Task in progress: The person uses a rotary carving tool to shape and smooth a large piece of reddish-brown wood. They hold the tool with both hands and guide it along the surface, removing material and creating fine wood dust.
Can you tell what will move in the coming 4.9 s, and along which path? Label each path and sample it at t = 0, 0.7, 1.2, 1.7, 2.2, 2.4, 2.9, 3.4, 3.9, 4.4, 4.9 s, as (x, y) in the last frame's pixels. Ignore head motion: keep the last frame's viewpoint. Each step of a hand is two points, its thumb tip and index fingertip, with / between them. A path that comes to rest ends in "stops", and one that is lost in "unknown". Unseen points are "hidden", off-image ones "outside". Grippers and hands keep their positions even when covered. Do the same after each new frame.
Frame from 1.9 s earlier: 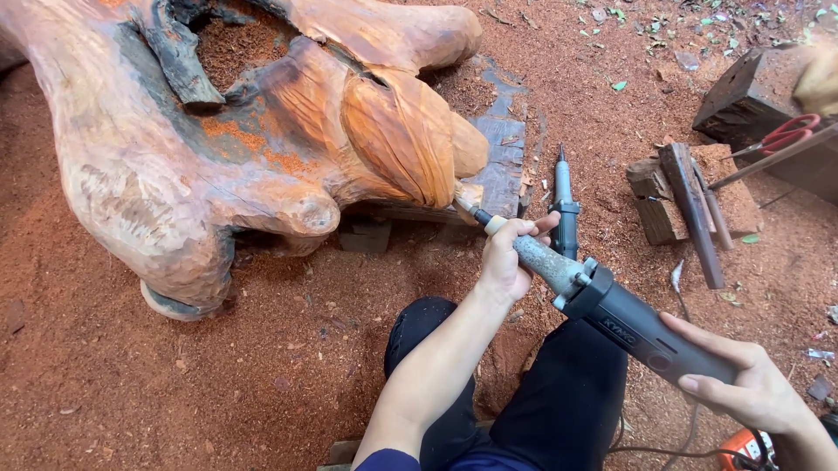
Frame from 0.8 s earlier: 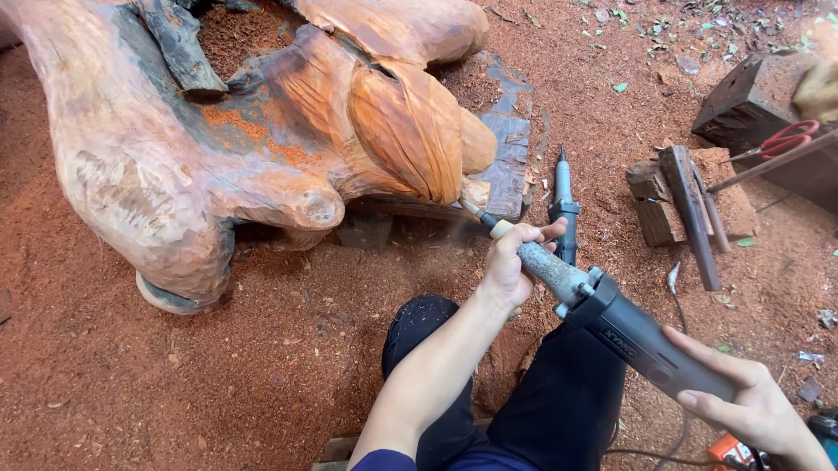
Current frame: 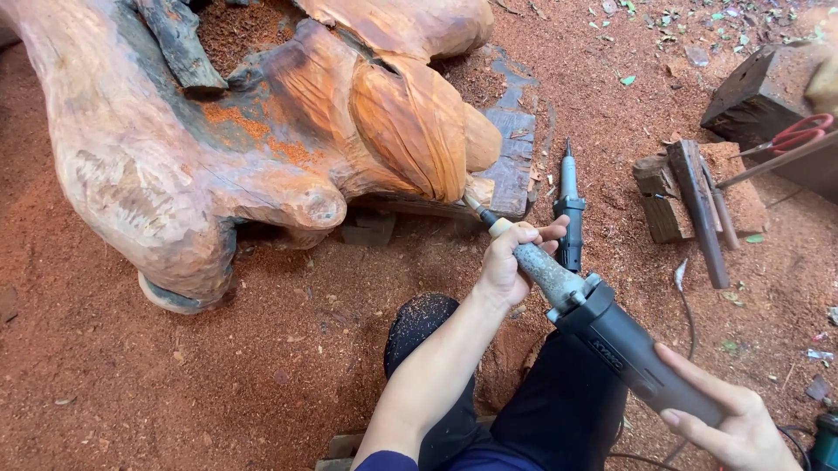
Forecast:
large black and silver rotary carving tool: (587, 309) (588, 305) (584, 303) (582, 302) (578, 321) (569, 337) (553, 342) (485, 341) (467, 326) stops
left hand: (537, 234)/(540, 236) (538, 243)/(537, 246) (546, 236)/(549, 240) (547, 233)/(555, 234) (565, 241)/(563, 239) (580, 254)/(577, 240) (543, 261)/(535, 238) (465, 253)/(465, 224) (442, 244)/(453, 206) stops
right hand: (665, 417)/(660, 349) (660, 387)/(650, 331) (648, 381)/(640, 328) (638, 380)/(630, 328) (621, 402)/(624, 343) (603, 418)/(605, 354) (506, 366)/(489, 295) (542, 456)/(541, 360) (509, 435)/(523, 354) (506, 430)/(523, 353) (499, 438)/(518, 360)

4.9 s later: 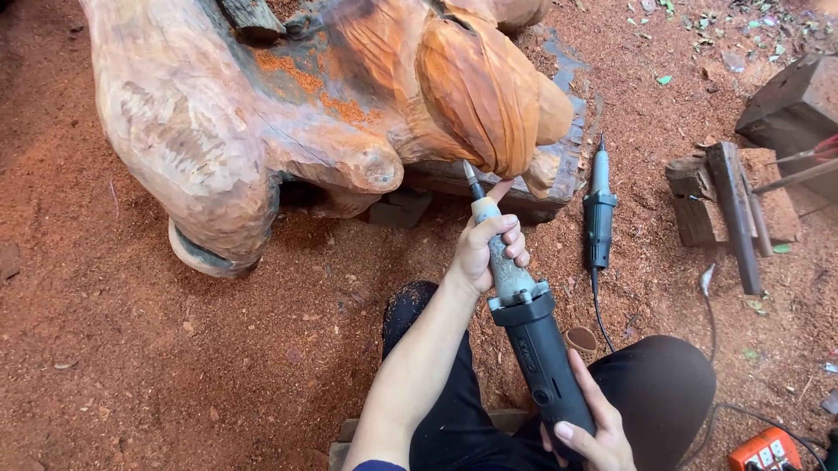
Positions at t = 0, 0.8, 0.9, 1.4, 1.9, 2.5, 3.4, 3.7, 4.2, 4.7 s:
large black and silver rotary carving tool: (522, 310) (515, 319) (515, 319) (570, 297) (568, 288) (573, 297) (563, 303) (561, 316) (544, 333) (491, 242)
left hand: (513, 219)/(512, 181) (515, 227)/(511, 182) (515, 228)/(513, 183) (530, 213)/(524, 181) (526, 201)/(525, 182) (535, 207)/(527, 177) (537, 213)/(526, 179) (542, 229)/(530, 208) (543, 225)/(548, 238) (501, 136)/(509, 138)
right hand: (559, 427)/(573, 349) (529, 438)/(558, 364) (530, 441)/(559, 366) (639, 398)/(641, 334) (640, 393)/(641, 328) (643, 406)/(645, 340) (618, 408)/(624, 347) (613, 416)/(611, 340) (596, 460)/(549, 373) (531, 383)/(543, 281)

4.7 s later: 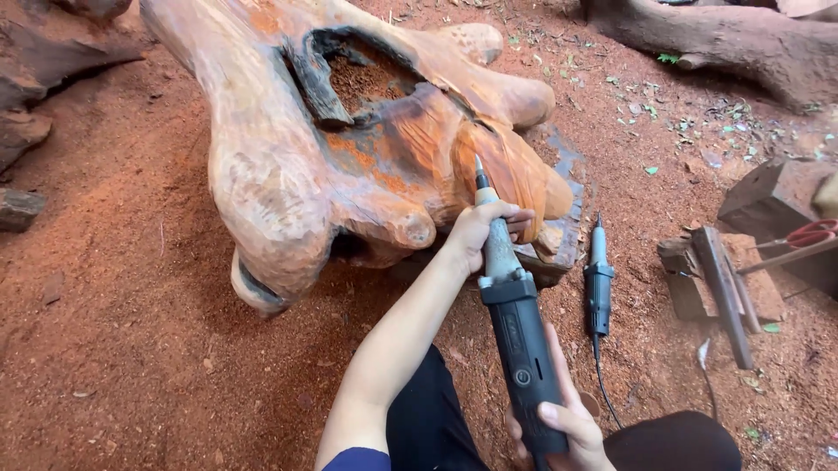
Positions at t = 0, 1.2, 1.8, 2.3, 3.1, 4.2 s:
large black and silver rotary carving tool: (508, 293) (496, 266) (501, 249) (504, 252) (514, 268) (528, 280)
left hand: (517, 210)/(523, 212) (502, 199)/(500, 203) (506, 187)/(496, 192) (495, 192)/(504, 197) (505, 202)/(512, 205) (512, 213)/(517, 215)
right hand: (543, 407)/(551, 327) (526, 362)/(531, 292) (529, 348)/(538, 281) (544, 351)/(543, 281) (556, 369)/(553, 296) (583, 381)/(571, 307)

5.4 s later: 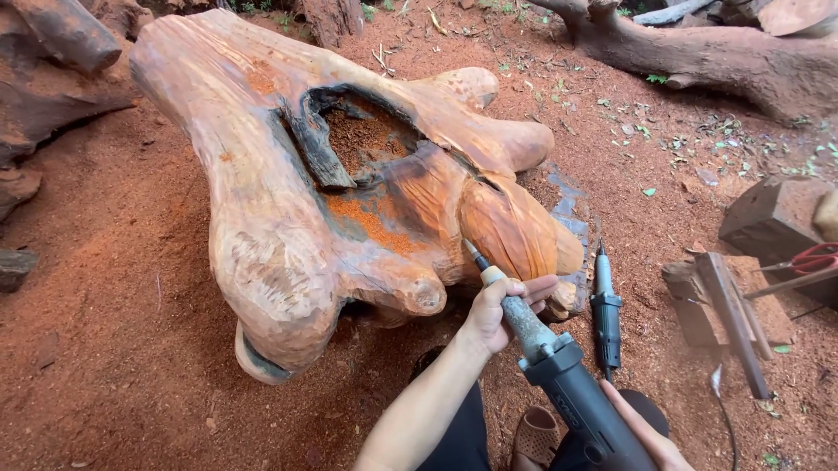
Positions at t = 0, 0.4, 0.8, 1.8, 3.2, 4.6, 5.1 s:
large black and silver rotary carving tool: (554, 362) (562, 369) (566, 372) (585, 362) (603, 386) (553, 423) (565, 332)
left hand: (524, 290)/(550, 281) (527, 296)/(553, 286) (530, 300)/(528, 307) (543, 291)/(566, 282) (563, 314)/(562, 315) (547, 331)/(560, 316) (548, 246)/(542, 251)
right hand: (604, 468)/(603, 381) outside/(612, 387) outside/(619, 390) outside/(636, 377) outside/(652, 398) outside/(574, 438) outside/(639, 395)

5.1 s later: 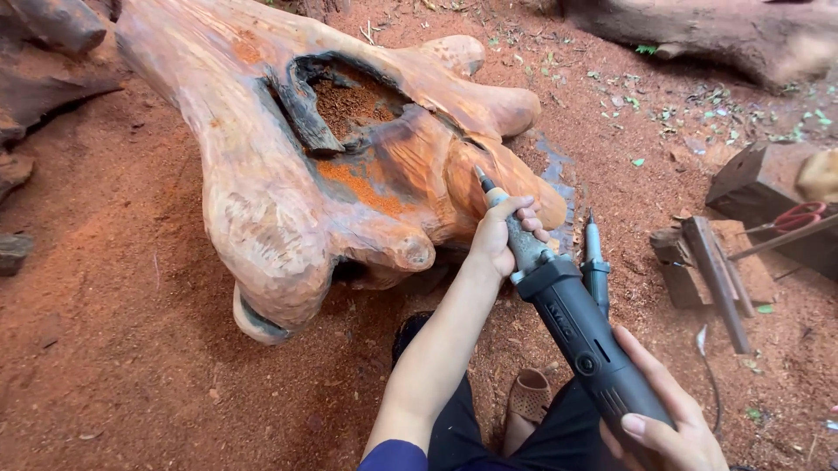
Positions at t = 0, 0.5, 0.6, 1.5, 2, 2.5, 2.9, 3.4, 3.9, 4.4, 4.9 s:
large black and silver rotary carving tool: (549, 277) (545, 284) (545, 286) (549, 317) (528, 280) (521, 278) (523, 283) (528, 296) (536, 314) (541, 332) (544, 352)
left hand: (533, 199)/(527, 205) (531, 206)/(525, 211) (533, 208)/(519, 217) (538, 234)/(541, 226) (525, 201)/(527, 207) (518, 198)/(531, 201) (519, 202)/(533, 201) (522, 215)/(537, 210) (529, 232)/(543, 224) (535, 250)/(548, 240) (543, 269)/(552, 257)
right hand: (626, 420)/(618, 331) (618, 425)/(616, 339) (617, 432)/(617, 343) (611, 455)/(615, 378) (570, 414)/(587, 337) (553, 405)/(573, 336) (554, 412)/(575, 345) (565, 425)/(583, 358) (580, 441)/(593, 378) (581, 459)/(595, 398) (578, 462)/(592, 413)

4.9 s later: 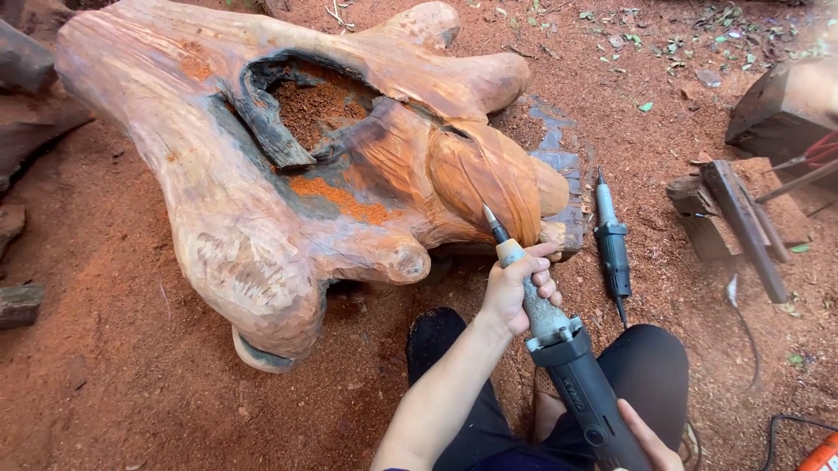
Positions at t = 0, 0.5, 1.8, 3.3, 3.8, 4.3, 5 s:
large black and silver rotary carving tool: (560, 348) (562, 358) (596, 402) (565, 377) (564, 381) (565, 381) (562, 370)
left hand: (548, 262)/(557, 246) (556, 277)/(562, 262) (593, 317)/(600, 293) (564, 295)/(559, 264) (562, 301)/(560, 264) (560, 302)/(559, 263) (549, 293)/(555, 259)
right hand: (609, 459)/(619, 402) (608, 469)/(612, 410) outside/(628, 416) outside/(605, 415) outside/(604, 421) outside/(607, 421) outside/(613, 409)

